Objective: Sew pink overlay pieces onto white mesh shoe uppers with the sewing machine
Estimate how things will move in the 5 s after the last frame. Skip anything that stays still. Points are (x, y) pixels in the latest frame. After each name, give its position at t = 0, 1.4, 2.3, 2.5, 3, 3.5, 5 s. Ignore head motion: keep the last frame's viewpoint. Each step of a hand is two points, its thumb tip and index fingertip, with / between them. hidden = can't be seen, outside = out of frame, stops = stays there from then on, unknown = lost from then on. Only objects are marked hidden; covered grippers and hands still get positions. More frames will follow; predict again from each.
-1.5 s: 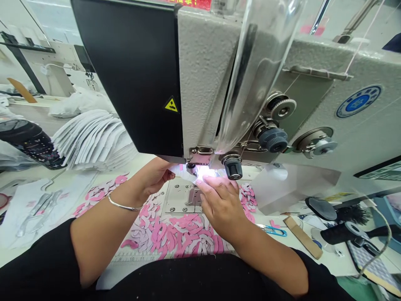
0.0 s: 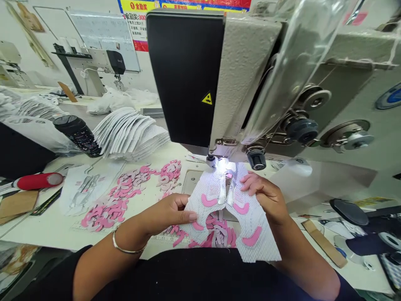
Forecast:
white mesh shoe upper: (227, 205) (221, 196) (219, 202) (219, 202) (219, 202) (219, 202) (210, 197)
small pink overlay piece: hidden (127, 198) (207, 239) (233, 215) (249, 206) (249, 205) hidden
small pink overlay piece: hidden hidden hidden hidden (135, 193) (153, 190) (215, 176)
left hand: (199, 216)/(206, 216) (129, 202)/(122, 209) (197, 245)/(204, 240) (161, 202)/(162, 201) (134, 203)/(130, 204) (150, 190)/(148, 188) (218, 173)/(210, 177)
right hand: (251, 192)/(252, 198) (252, 181)/(250, 180) (207, 246)/(216, 244) (232, 219)/(237, 224) (241, 206)/(240, 207) (249, 202)/(251, 209) (227, 185)/(220, 183)

